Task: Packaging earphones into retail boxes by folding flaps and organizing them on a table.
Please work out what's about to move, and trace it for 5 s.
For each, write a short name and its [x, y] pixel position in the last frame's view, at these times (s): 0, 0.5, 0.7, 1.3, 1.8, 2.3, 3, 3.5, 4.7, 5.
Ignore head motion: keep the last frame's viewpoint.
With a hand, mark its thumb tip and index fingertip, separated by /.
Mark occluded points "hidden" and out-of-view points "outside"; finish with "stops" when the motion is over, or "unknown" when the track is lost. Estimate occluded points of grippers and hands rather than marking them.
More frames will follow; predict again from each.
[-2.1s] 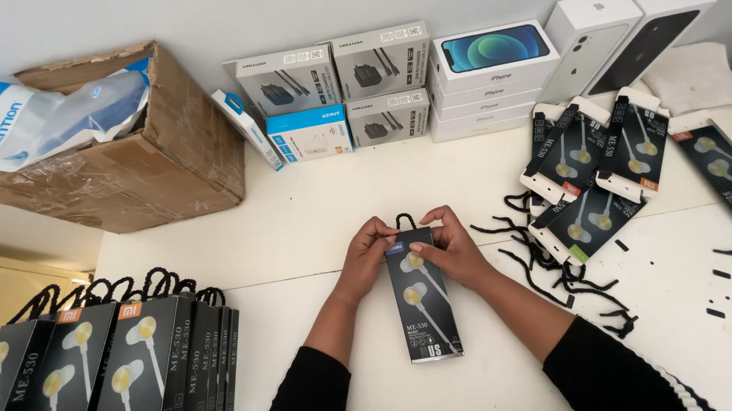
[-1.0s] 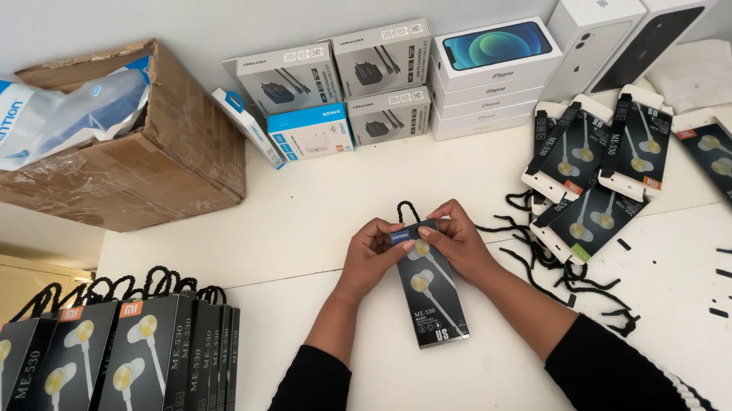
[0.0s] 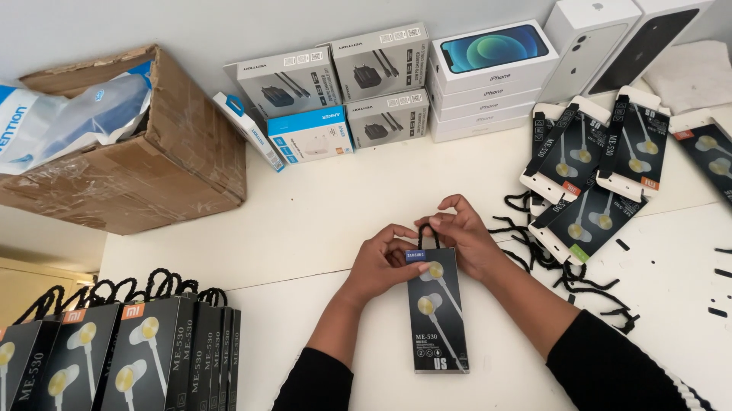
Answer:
left hand: [426, 270]/[416, 240] [424, 267]/[413, 233] [425, 266]/[411, 226] [425, 264]/[414, 223] [432, 278]/[427, 228] [431, 280]/[422, 226] [430, 278]/[420, 231] [429, 270]/[413, 217] [397, 232]/[395, 211] [400, 231]/[400, 220]
right hand: [432, 221]/[443, 210] [431, 220]/[433, 211] [425, 227]/[424, 217] [424, 227]/[422, 220] [421, 240]/[418, 221] [421, 237]/[426, 227] [428, 219]/[431, 214] [422, 222]/[426, 219] [413, 249]/[414, 226] [413, 250]/[413, 225]

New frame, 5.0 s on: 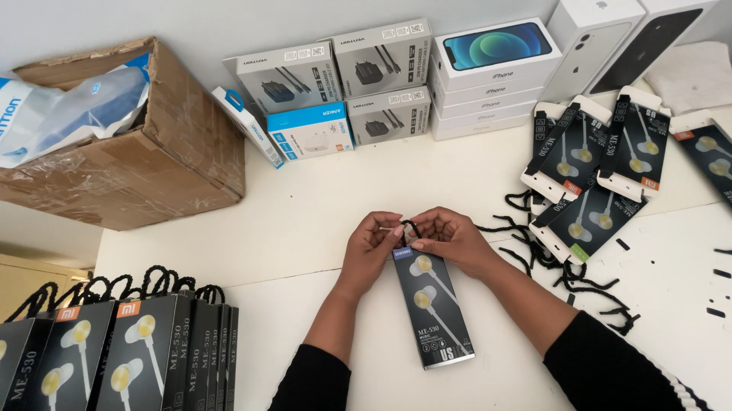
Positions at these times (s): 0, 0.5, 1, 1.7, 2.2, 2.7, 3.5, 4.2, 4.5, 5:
black earphone box with blue label and cord handle: [431, 304] [432, 305] [433, 306] [430, 303] [428, 303] [428, 304] [426, 306] [428, 298] [428, 282] [419, 251]
left hand: [399, 229]/[400, 218] [405, 230]/[403, 228] [407, 230]/[405, 225] [397, 229]/[388, 210] [393, 231]/[372, 201] [392, 229]/[372, 201] [392, 230]/[376, 203] [391, 222]/[377, 201] [405, 238]/[382, 202] [407, 236]/[392, 206]
right hand: [413, 247]/[412, 222] [412, 247]/[409, 223] [411, 248]/[407, 225] [417, 233]/[407, 222] [416, 236]/[409, 224] [414, 238]/[409, 225] [413, 241]/[405, 222] [417, 231]/[412, 211] [429, 213]/[424, 200] [436, 210]/[432, 191]

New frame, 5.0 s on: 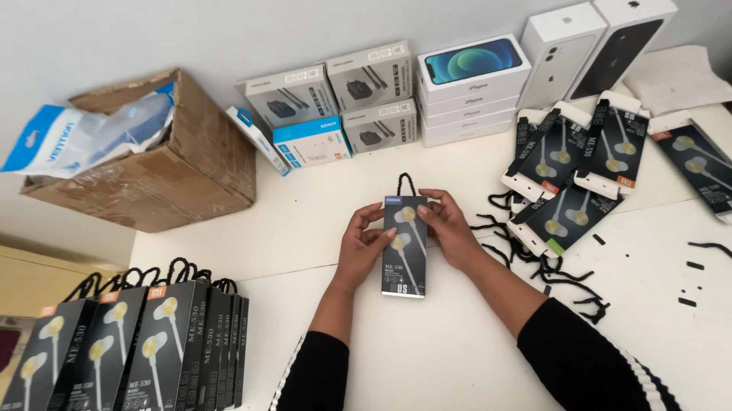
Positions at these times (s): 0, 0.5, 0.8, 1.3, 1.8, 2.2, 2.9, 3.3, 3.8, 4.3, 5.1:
black earphone box with blue label and cord handle: [405, 245] [406, 250] [406, 304] [432, 373] outside outside [479, 376] [383, 361] [75, 386] [54, 377] [95, 339]
left hand: [393, 232]/[381, 206] [438, 280]/[389, 218] [437, 344]/[387, 268] [397, 403]/[390, 328] outside/[385, 389] outside outside outside outside outside [275, 364]/[267, 344]
right hand: [418, 208]/[417, 192] [412, 236]/[420, 200] [405, 270]/[412, 238] outside/[476, 319] outside/[513, 362] outside/[574, 355] [556, 337]/[572, 349] [449, 314]/[460, 312] [122, 323]/[128, 299] [90, 317]/[102, 299] [283, 300]/[285, 289]

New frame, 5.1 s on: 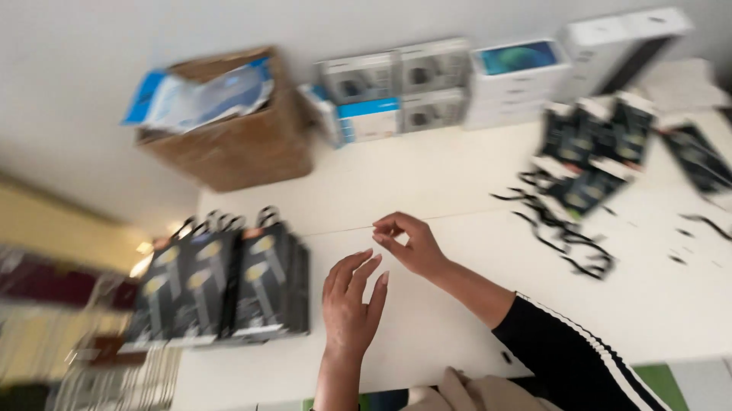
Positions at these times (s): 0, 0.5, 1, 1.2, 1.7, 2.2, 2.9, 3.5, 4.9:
black earphone box with orange JBL label and open flaps: [698, 158] [698, 158] [698, 158] [698, 158] [697, 164] [685, 161] [527, 256] [453, 270] [444, 271]
left hand: [383, 275]/[378, 259] [535, 269]/[537, 257] [530, 267]/[533, 256] [571, 247]/[574, 235] outside/[713, 173] outside/[717, 169] [537, 274]/[531, 257] [449, 278]/[440, 248] [450, 268]/[429, 243]
right hand: [376, 236]/[375, 229] [532, 263]/[534, 262] [535, 258]/[537, 258] [566, 248]/[564, 239] [729, 184]/outside [723, 186]/outside [566, 282]/[556, 268] [480, 282]/[488, 253] [462, 274]/[462, 252]

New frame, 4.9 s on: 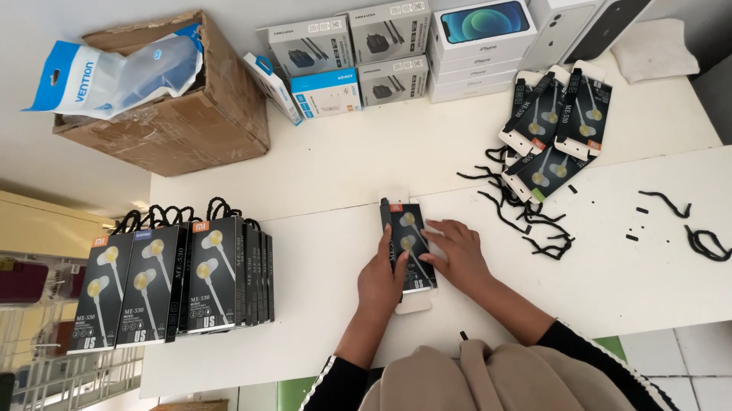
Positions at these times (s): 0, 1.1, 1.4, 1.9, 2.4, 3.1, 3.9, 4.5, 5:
black earphone box with orange JBL label and open flaps: [407, 249] [404, 248] [404, 246] [406, 241] [407, 244] [419, 255] [424, 268] [426, 252] [424, 244]
left hand: [406, 254]/[387, 227] [405, 287]/[393, 225] [404, 289]/[401, 219] [406, 285]/[404, 216] [405, 288]/[405, 217] [416, 269]/[407, 238] [423, 291]/[402, 248] [430, 289]/[413, 232] [428, 290]/[418, 223]
right hand: [420, 256]/[422, 233] [419, 278]/[411, 221] [420, 278]/[409, 217] [421, 276]/[408, 215] [420, 276]/[407, 215] [413, 302]/[406, 271] [438, 281]/[428, 257] [442, 283]/[431, 236] [440, 287]/[426, 226]

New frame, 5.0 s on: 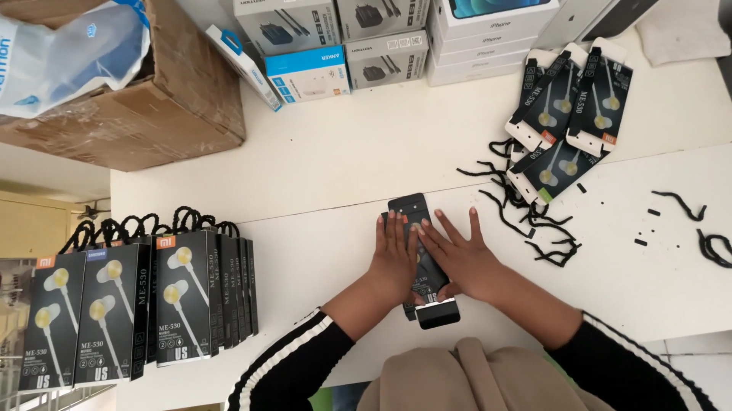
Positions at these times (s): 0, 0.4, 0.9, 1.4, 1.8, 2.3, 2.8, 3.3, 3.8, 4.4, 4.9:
black earphone box with orange JBL label and open flaps: [420, 260] [420, 261] [420, 257] [417, 264] [418, 269] [420, 273] [410, 272] [435, 287] [447, 268] [460, 282] [425, 275]
left hand: [423, 305]/[413, 230] [420, 306]/[414, 224] [412, 299]/[415, 220] [412, 295]/[406, 273] [419, 308]/[405, 260] [421, 319]/[410, 247] [415, 297]/[397, 257] [433, 307]/[394, 258] [429, 303]/[419, 270] [445, 323]/[431, 284] [427, 317]/[403, 279]
right hand: [436, 300]/[422, 233] [435, 305]/[419, 218] [441, 301]/[419, 214] [430, 304]/[433, 259] [432, 309]/[432, 260] [438, 320]/[438, 258] [433, 327]/[433, 271] [454, 295]/[469, 252] [462, 263]/[478, 256] [475, 259]/[474, 235] [466, 259]/[463, 207]

